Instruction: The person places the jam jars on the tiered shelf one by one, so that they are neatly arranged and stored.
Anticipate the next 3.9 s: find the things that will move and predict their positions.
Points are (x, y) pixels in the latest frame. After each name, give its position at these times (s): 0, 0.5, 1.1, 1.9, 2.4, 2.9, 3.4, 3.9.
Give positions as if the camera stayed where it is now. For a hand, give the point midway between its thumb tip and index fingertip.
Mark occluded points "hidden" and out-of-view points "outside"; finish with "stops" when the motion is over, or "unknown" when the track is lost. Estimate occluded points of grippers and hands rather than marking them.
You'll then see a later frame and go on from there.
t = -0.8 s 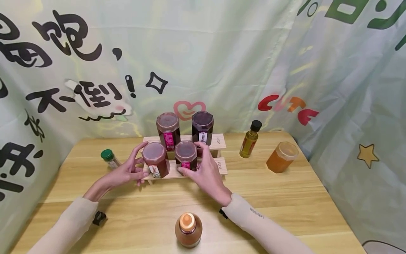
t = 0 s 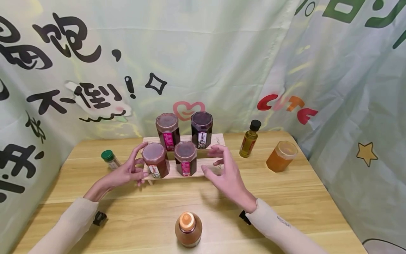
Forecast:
orange jam jar: (282, 157) (282, 157) (282, 157) (282, 157) (281, 159) (270, 166) (252, 166) (228, 163)
right hand: (210, 158) (238, 155) (285, 149) (291, 152) (288, 155) (279, 161) (261, 163) (235, 161)

